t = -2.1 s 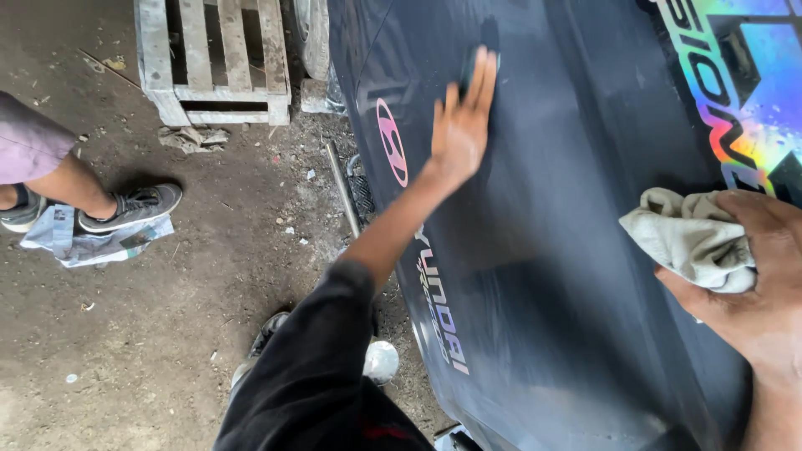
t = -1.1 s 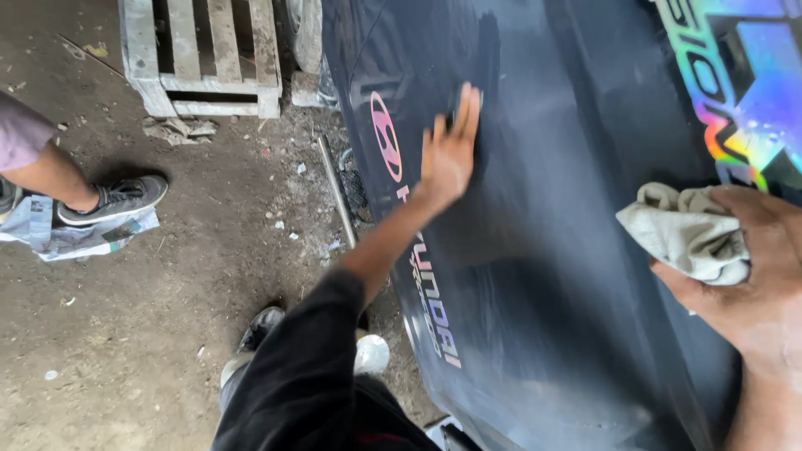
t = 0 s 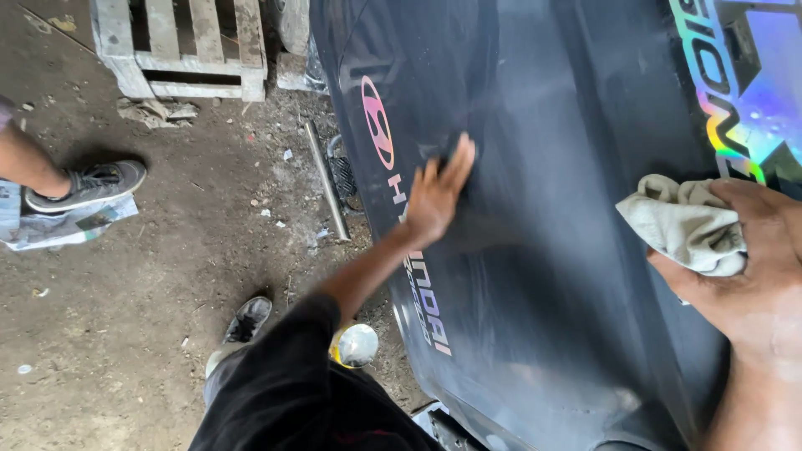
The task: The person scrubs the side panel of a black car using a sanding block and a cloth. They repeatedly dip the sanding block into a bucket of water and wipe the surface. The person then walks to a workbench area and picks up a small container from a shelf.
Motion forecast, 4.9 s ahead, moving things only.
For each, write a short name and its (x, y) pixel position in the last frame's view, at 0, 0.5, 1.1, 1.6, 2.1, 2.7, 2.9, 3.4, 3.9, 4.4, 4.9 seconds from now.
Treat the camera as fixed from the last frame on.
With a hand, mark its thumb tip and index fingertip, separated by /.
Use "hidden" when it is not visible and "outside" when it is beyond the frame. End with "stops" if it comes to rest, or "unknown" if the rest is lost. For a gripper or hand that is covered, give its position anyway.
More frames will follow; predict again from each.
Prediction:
dark green sanding block: (459, 157) (461, 108) (475, 98) (386, 241) (374, 257) (457, 158) (463, 125) (483, 38) (463, 38) (386, 185) (398, 206)
off-white cloth rag: (685, 225) (683, 228) (666, 194) (458, 36) (458, 210) (725, 192) (725, 174) (728, 179) (725, 184) (727, 179) (724, 175)
left hand: (450, 170)/(470, 135) (447, 138)/(472, 94) (469, 126)/(487, 78) (389, 272)/(400, 230) (382, 287)/(384, 248) (462, 207)/(465, 147) (462, 169)/(472, 116) (463, 94)/(494, 40) (454, 87)/(470, 22) (390, 187)/(383, 156) (397, 202)/(401, 188)
right hand: (663, 240)/(726, 201) (658, 235)/(716, 200) (643, 216)/(702, 158) (468, 54)/(443, 6) (471, 222)/(442, 189) (725, 249)/(728, 172) (734, 204)/(757, 165) (736, 193)/(760, 150) (729, 209)/(768, 151) (736, 214)/(764, 145) (732, 202)/(764, 144)

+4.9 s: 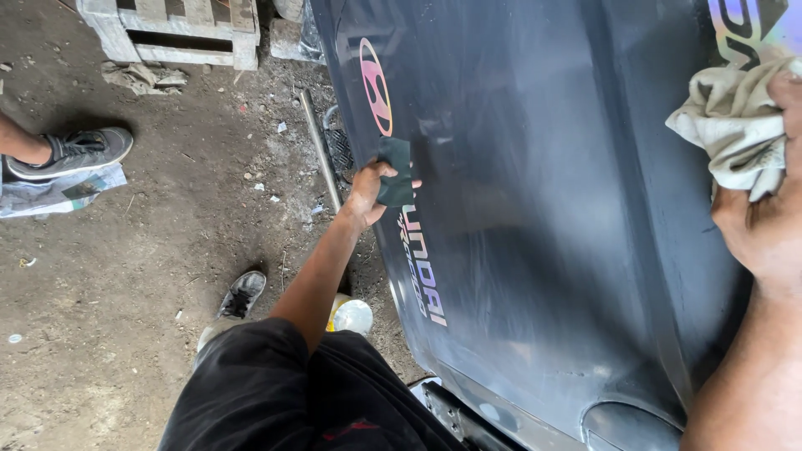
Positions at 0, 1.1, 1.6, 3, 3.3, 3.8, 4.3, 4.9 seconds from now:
dark green sanding block: (395, 173) (500, 41) (482, 113) (497, 25) (476, 144) (439, 172) (347, 219) (301, 291)
off-white cloth rag: (732, 125) (739, 128) (745, 119) (734, 132) (739, 123) (608, 41) (475, 44) (375, 367)
left hand: (395, 168)/(398, 154) (501, 71)/(494, 26) (486, 135)/(484, 83) (501, 46)/outside (481, 156)/(485, 104) (449, 186)/(453, 157) (348, 218)/(349, 223) (305, 289)/(310, 291)
right hand: (737, 155)/(777, 88) (738, 163)/(773, 92) (748, 135)/(787, 73) (743, 142)/(788, 85) (750, 140)/(789, 81) (612, 87)/outside (473, 65)/(454, 40) (377, 375)/(379, 345)

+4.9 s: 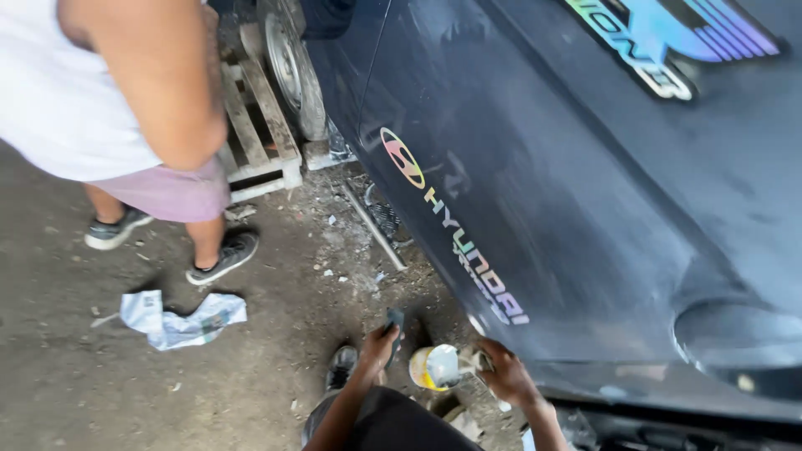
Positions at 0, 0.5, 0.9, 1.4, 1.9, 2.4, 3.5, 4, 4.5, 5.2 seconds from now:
dark green sanding block: (393, 328) outside outside outside outside outside outside (160, 428) (101, 256) outside
off-white cloth rag: (476, 362) outside outside outside outside outside outside (198, 427) (140, 258) (3, 97)
dark bucket with wire handle: hidden outside outside outside outside outside hidden hidden (324, 343) (222, 248)
left hand: (397, 325)/(401, 327) outside outside outside outside outside outside (150, 417)/(169, 415) (93, 241)/(113, 241) outside
right hand: (480, 368)/(473, 342) outside outside outside outside outside unknown

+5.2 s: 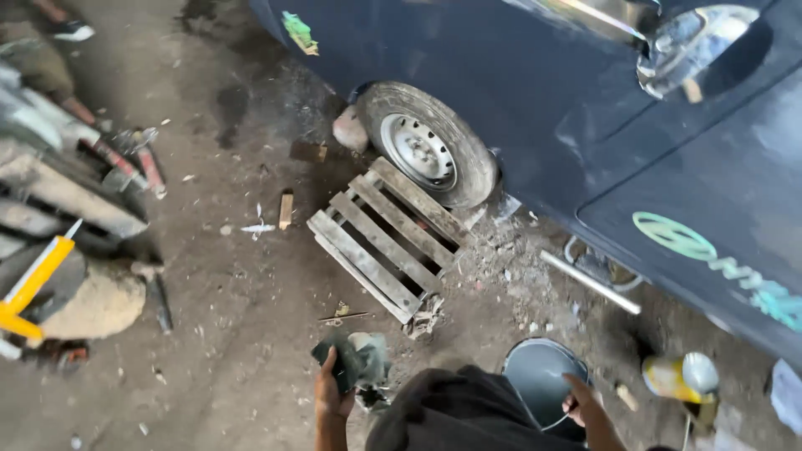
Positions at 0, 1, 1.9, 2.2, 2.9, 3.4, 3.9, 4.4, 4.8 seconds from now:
dark green sanding block: (337, 361) (363, 243) (259, 261) (231, 281) (399, 162) (488, 119) (602, 64) (584, 64) (519, 97)
off-white cloth rag: (368, 358) (392, 260) (293, 264) (269, 284) (385, 174) (471, 134) (576, 85) (555, 86) (500, 113)
dark bucket with wire handle: (545, 380) hidden (421, 245) (389, 225) (412, 211) stops
left hand: (335, 348)/(347, 345) (360, 230)/(370, 237) (256, 251)/(269, 252) (229, 268)/(243, 278) (401, 168)/(409, 148) (580, 87)/(625, 31) (591, 77)/(640, 21) (576, 74)/(626, 19) (521, 101)/(535, 70)

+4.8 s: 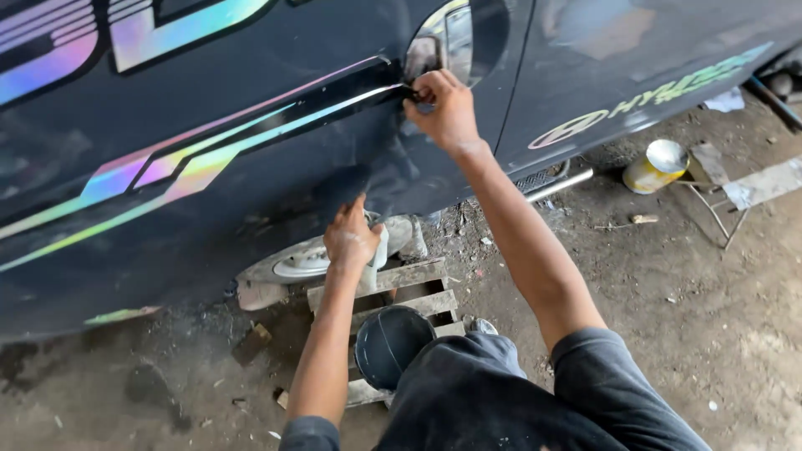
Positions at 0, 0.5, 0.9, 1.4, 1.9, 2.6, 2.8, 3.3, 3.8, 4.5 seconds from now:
dark green sanding block: (373, 225) (379, 247) (381, 253) hidden hidden hidden hidden (453, 239) (451, 258) (445, 266)
off-white cloth rag: (376, 254) (379, 280) (381, 286) hidden hidden hidden hidden hidden hidden hidden
left hand: (379, 227)/(358, 192) (382, 256)/(360, 228) (383, 264)/(360, 234) (403, 192)/(375, 136) (406, 162)/(391, 95) (429, 147)/(400, 90) (428, 186)/(395, 133) (461, 247)/(430, 219) (457, 268)/(430, 241) (444, 274)/(417, 249)
right hand: (406, 102)/(416, 90) (401, 91)/(419, 94) (409, 112)/(419, 99) (406, 98)/(408, 83) (404, 90)/(418, 84) (428, 101)/(435, 93) (451, 132)/(457, 126) (436, 137)/(438, 130) (408, 63)/(420, 72) (411, 85)/(418, 84)

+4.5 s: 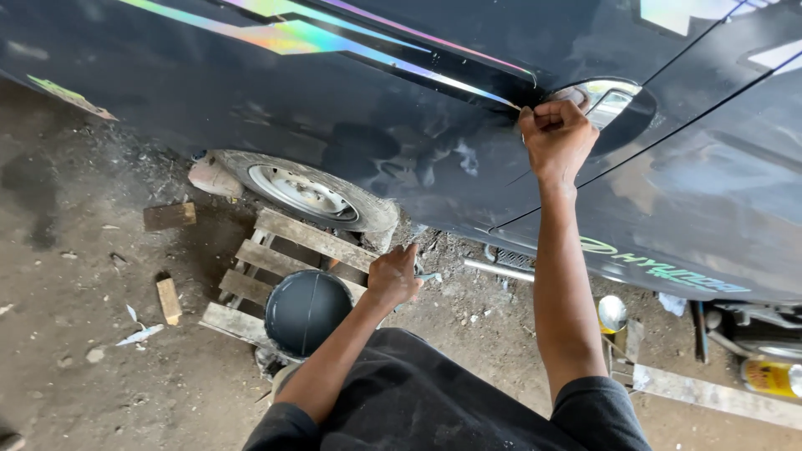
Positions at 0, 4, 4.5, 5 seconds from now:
dark green sanding block: (426, 276) (222, 372) outside outside
off-white cloth rag: hidden (214, 420) outside outside
left hand: (420, 282)/(412, 244) (218, 391)/(208, 369) outside outside

